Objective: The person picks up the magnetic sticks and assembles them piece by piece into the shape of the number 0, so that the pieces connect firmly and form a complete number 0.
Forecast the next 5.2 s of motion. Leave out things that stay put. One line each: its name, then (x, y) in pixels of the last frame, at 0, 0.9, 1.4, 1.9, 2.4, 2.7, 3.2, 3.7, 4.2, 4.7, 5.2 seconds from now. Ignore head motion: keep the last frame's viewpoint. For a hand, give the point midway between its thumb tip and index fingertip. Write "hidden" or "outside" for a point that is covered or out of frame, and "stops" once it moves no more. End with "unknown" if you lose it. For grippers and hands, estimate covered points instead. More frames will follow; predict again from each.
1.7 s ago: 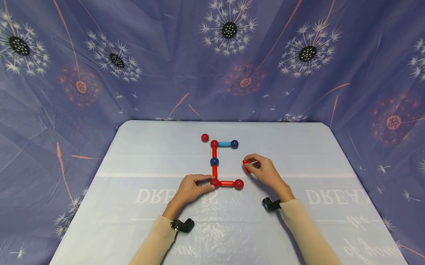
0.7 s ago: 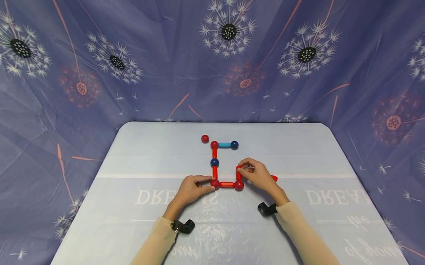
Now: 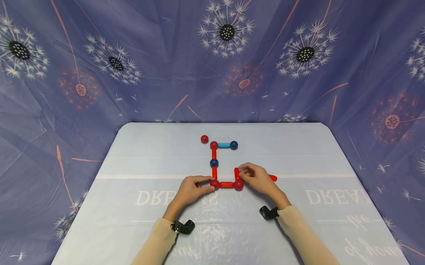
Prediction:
red magnetic ball: (205, 139) (205, 139) (205, 139) (205, 139) (205, 139) (205, 139) (205, 138) (207, 137) (226, 141) (235, 153) (236, 158)
left hand: (214, 185) (214, 185) (213, 185) (203, 160) (199, 142) (203, 137) (207, 137) (209, 136) (228, 141) (237, 153) (237, 158)
right hand: (240, 174) (239, 186) stops

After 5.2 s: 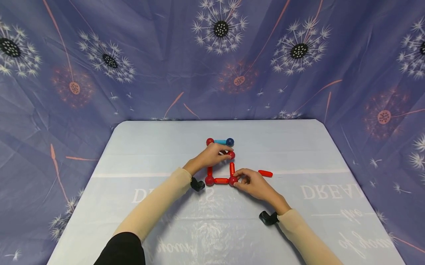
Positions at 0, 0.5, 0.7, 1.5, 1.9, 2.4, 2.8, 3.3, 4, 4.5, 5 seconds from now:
red magnetic stick: (266, 173) (266, 173) (266, 173) (266, 173) (264, 172) (263, 172) (257, 167) (250, 162) (246, 159) (244, 156) (242, 154)
left hand: (233, 155) (232, 159) (232, 159) (209, 156) (209, 160) stops
right hand: (234, 183) (233, 183) (233, 183) (248, 172) (259, 170) (261, 175) (254, 169) (248, 162) (245, 155) (244, 152) (242, 150)

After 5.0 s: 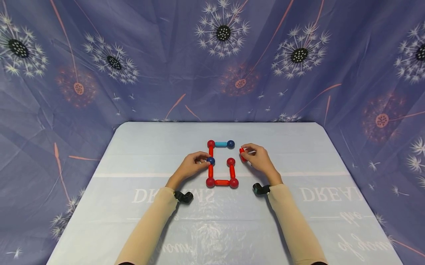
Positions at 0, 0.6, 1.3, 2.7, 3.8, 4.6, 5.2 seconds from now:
red magnetic stick: (242, 155) (239, 152) (237, 151) (231, 153) stops
right hand: (242, 151) (239, 148) (237, 148) (231, 151) (231, 152) (230, 157) (233, 157)

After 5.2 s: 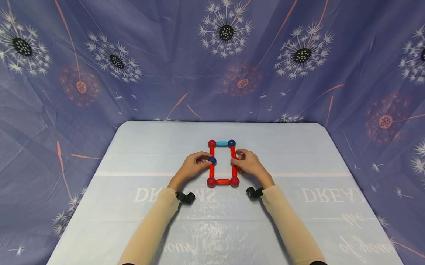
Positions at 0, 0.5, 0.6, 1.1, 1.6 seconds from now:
red magnetic stick: (234, 172) (234, 171) (233, 170) (230, 164) (227, 157)
red magnetic ball: (234, 162) (232, 161) (232, 161) (230, 155) (226, 148)
red magnetic stick: (233, 152) (232, 152) (232, 151) (229, 145) (226, 140)
red and blue magnetic stick-and-ball frame: (212, 160) (212, 160) (211, 159) (210, 153) (207, 148)
left hand: (211, 161) (211, 161) (210, 160) (209, 154) (206, 147)
right hand: (234, 157) (232, 158) (232, 157) (229, 152) (225, 146)

